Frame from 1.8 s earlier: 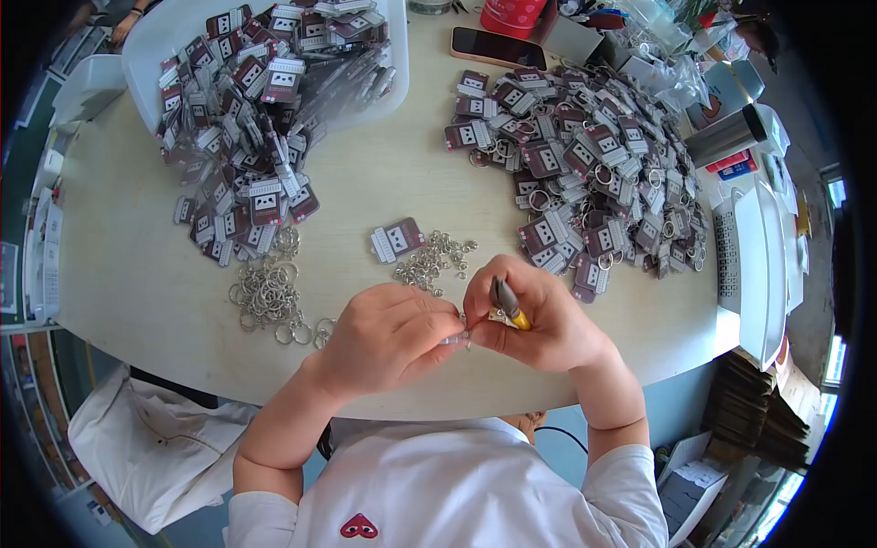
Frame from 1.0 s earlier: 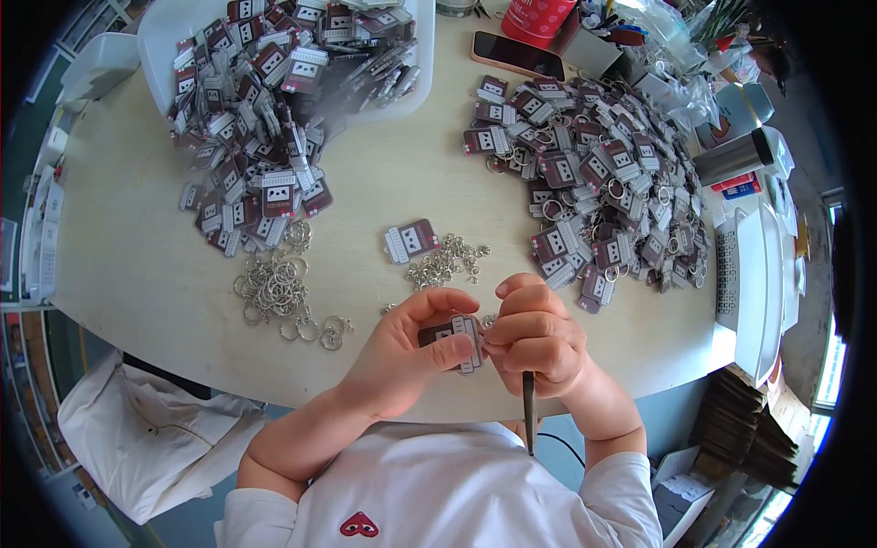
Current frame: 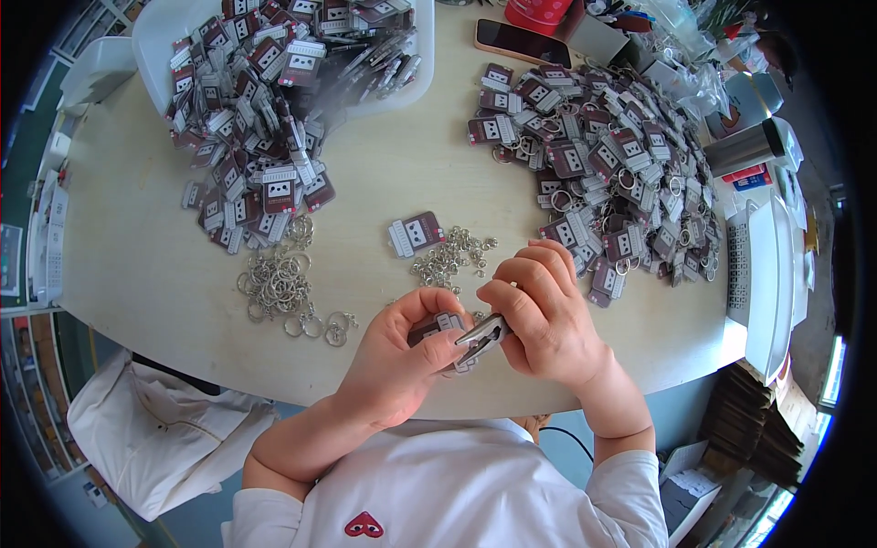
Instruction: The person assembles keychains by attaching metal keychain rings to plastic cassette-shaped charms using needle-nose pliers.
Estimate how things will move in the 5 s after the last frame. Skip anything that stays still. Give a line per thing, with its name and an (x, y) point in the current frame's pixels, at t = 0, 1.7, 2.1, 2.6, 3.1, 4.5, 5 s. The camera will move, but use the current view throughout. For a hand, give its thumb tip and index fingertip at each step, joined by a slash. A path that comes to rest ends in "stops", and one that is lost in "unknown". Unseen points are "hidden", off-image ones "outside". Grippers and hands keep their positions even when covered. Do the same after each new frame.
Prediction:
yellow-handled needle-nose pliers: (489, 330) (667, 169) (601, 250) (482, 283) (499, 288) (497, 314) (581, 308)
maroon and white plastic charm: (443, 340) (633, 157) hidden hidden hidden hidden hidden
metal key ring with short chain: (338, 322) (338, 322) (332, 330) (364, 295) (402, 344) (442, 343) (469, 319)
left hand: (456, 336)/(456, 308) (348, 337)/(331, 312) (335, 343)/(321, 331) (361, 297)/(350, 302) (407, 315)/(384, 310) (438, 351)/(433, 345) (406, 250)/(409, 209)
right hand: (498, 315)/(491, 291) (646, 180)/(649, 174) (575, 246)/(582, 244) (503, 288)/(485, 271) (461, 321)/(460, 315) (450, 332)/(447, 319) (517, 296)/(529, 295)

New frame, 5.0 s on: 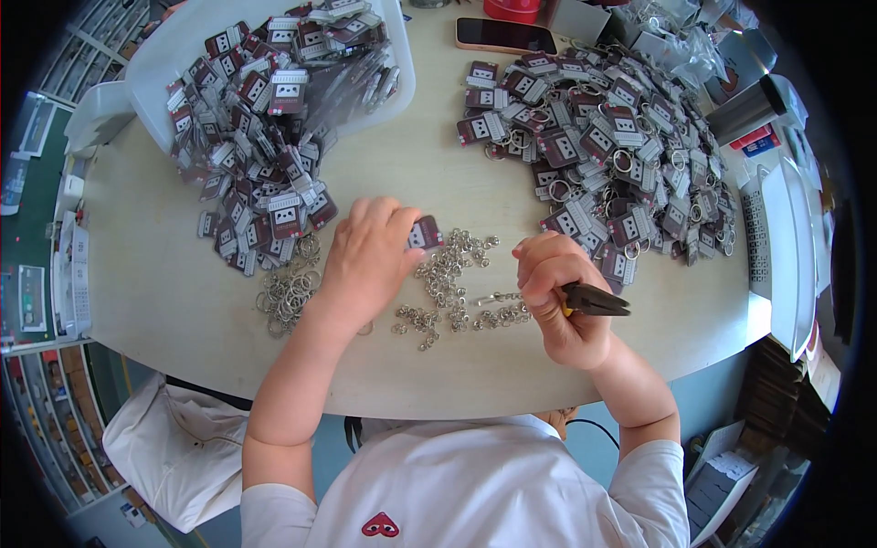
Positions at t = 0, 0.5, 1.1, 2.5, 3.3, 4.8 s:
yellow-handled needle-nose pliers: (581, 299) (549, 270) (549, 277) (510, 332) (504, 347) (654, 133)
maroon and white plastic charm: (418, 234) (429, 243) (459, 293) (469, 354) (441, 352) hidden
metal key ring with short chain: (465, 320) (487, 291) (495, 287) hidden hidden hidden
left hand: (414, 256)/(412, 216) (427, 234)/(419, 222) (487, 294)/(463, 268) (475, 349)/(476, 321) (469, 362)/(464, 336) (375, 343)/(360, 317)
right hand: (516, 292)/(526, 291) (500, 287)/(503, 276) (498, 289)/(513, 276) (518, 319)/(506, 297) (522, 330)/(509, 312) (656, 142)/(658, 136)

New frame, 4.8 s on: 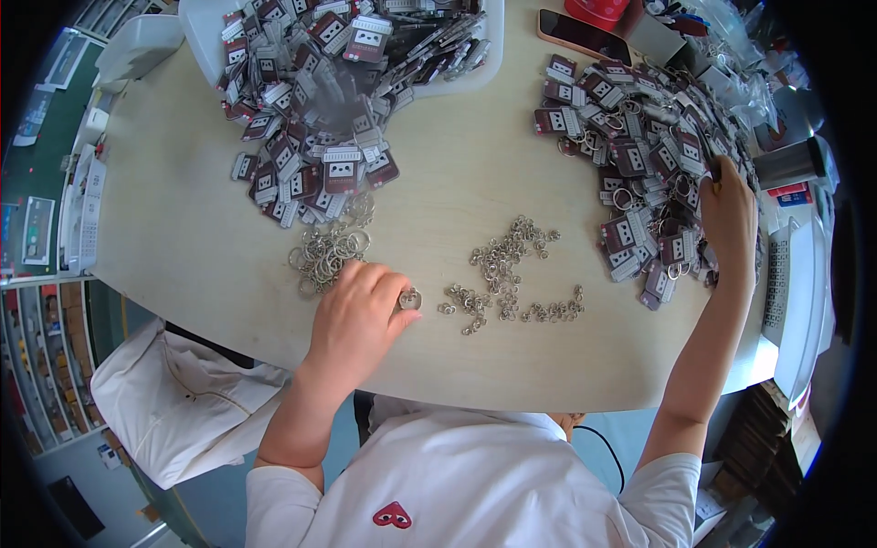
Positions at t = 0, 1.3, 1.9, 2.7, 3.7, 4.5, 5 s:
yellow-handled needle-nose pliers: (713, 164) (550, 246) (576, 242) (558, 157) (562, 284) (536, 294) (597, 307)
metal key ring with short chain: (408, 299) hidden (410, 298) hidden (501, 291) (541, 258) (566, 237)
left hand: (412, 319)/(403, 289) (445, 269)/(431, 266) (447, 279)/(432, 278) (451, 271)/(440, 266) (496, 296)/(488, 283) (508, 318)/(523, 305) (445, 222)/(434, 172)
right hand: (713, 173)/(715, 168) (553, 256)/(562, 245) (579, 256)/(575, 236) (554, 173)/(562, 172) (516, 299)/(520, 294) (527, 306)/(526, 279) (575, 275)/(577, 270)

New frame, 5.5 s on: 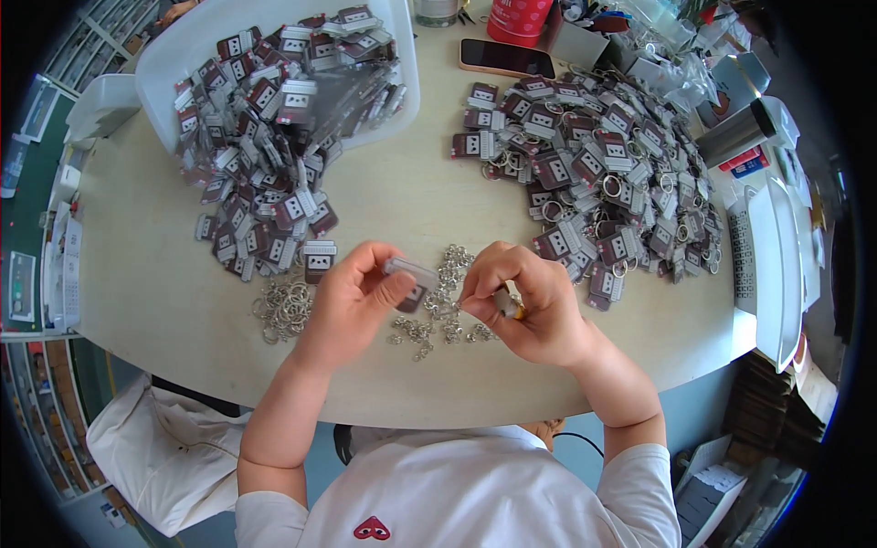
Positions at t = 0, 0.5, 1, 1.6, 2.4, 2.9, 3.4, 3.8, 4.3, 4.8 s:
yellow-handled needle-nose pliers: (508, 301) (505, 320) (507, 366) (515, 406) (477, 347) (680, 151) (542, 282) (524, 299) (512, 309) (567, 307)
maroon and white plastic charm: (408, 284) (436, 325) (445, 345) (424, 355) (409, 356) hidden hidden hidden hidden hidden
metal key ring with short chain: (459, 306) (472, 325) hidden hidden hidden hidden hidden hidden hidden hidden
metal key ring with short chain: hidden hidden hidden hidden hidden (310, 322) (321, 339) (415, 315) (425, 318) (511, 297)
left hand: (410, 275)/(403, 264) (463, 326)/(449, 304) (449, 359)/(449, 350) (457, 359)/(459, 319) (444, 357)/(442, 326) (315, 328)/(304, 308) (321, 331)/(314, 328) (436, 329)/(409, 310) (452, 319)/(420, 316) (391, 302)/(361, 279)
right hand: (472, 299)/(488, 292) (500, 315)/(487, 308) (487, 349)/(476, 345) (476, 364)/(482, 363) (492, 330)/(477, 314) (665, 153)/(666, 144) (532, 287)/(536, 279) (505, 304)/(506, 293) (467, 334)/(467, 326) (513, 304)/(521, 305)

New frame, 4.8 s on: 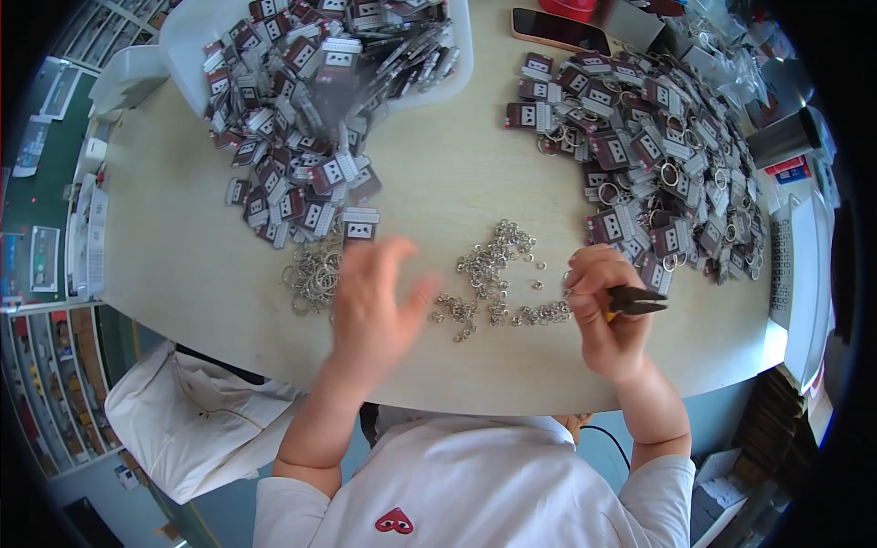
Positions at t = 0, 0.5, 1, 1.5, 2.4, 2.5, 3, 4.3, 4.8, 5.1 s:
yellow-handled needle-nose pliers: (625, 300) (586, 289) (560, 317) (575, 373) (536, 338) (535, 341) (527, 349) (529, 362) (533, 370) (600, 296)
maroon and white plastic charm: (359, 229) (433, 270) (481, 309) (500, 336) (488, 344) (486, 346) (480, 346) (492, 367) (482, 354) (476, 347)
metal key ring with short chain: (567, 284) (543, 299) (515, 316) (524, 319) hidden hidden hidden hidden hidden hidden
left hand: (434, 279)/(403, 252) (448, 275)/(438, 261) (506, 317)/(488, 293) (508, 374)/(492, 362) (504, 341)/(504, 309) (505, 345)/(506, 313) (501, 350)/(498, 317) (487, 365)/(483, 367) (491, 380)/(492, 387) (480, 351)/(461, 342)
right hand: (567, 291)/(578, 293) (532, 299)/(544, 290) (532, 310)/(543, 310) (541, 340)/(539, 341) (549, 321)/(536, 297) (551, 319)/(537, 293) (546, 330)/(542, 311) (522, 372)/(525, 353) (530, 378)/(525, 355) (628, 304)/(571, 269)

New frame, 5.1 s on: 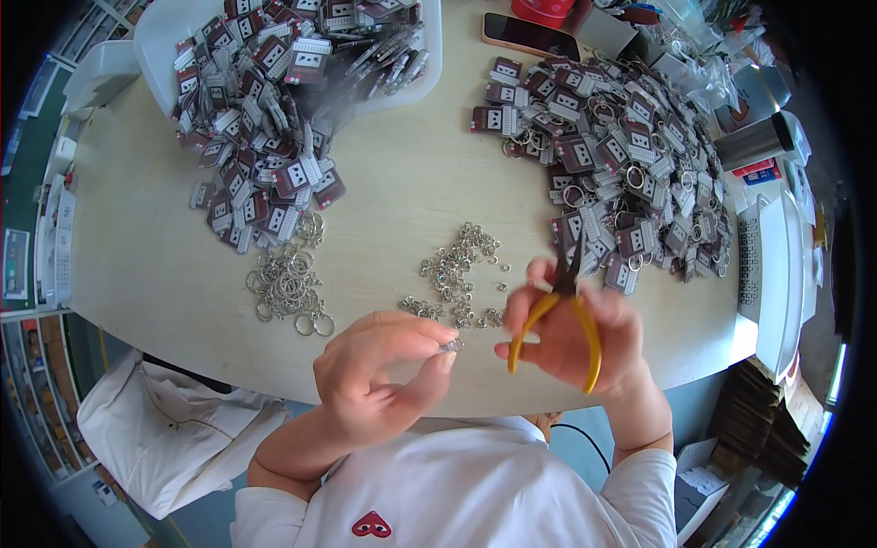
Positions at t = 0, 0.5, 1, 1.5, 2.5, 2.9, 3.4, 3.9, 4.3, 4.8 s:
yellow-handled needle-nose pliers: (563, 295) (520, 323) (501, 354) (498, 361) (489, 365) (485, 354) (501, 363) (504, 372) (509, 379) (509, 377)
left hand: (445, 353)/(425, 344) (446, 347)/(431, 337) (450, 350)/(446, 350) (452, 354)/(448, 355) (459, 373)/(462, 365) (458, 360)/(462, 352) (450, 346)/(441, 336) (462, 369)/(449, 347) (463, 367)/(453, 362) (452, 363)/(448, 358)
right hand: (592, 302)/(533, 270) (531, 360)/(498, 297) (514, 384)/(481, 342) (495, 378)/(479, 336) (472, 394)/(459, 348) (474, 378)/(468, 359) (502, 387)/(476, 373) (511, 394)/(484, 391) (515, 399)/(491, 394) (512, 397)/(499, 393)

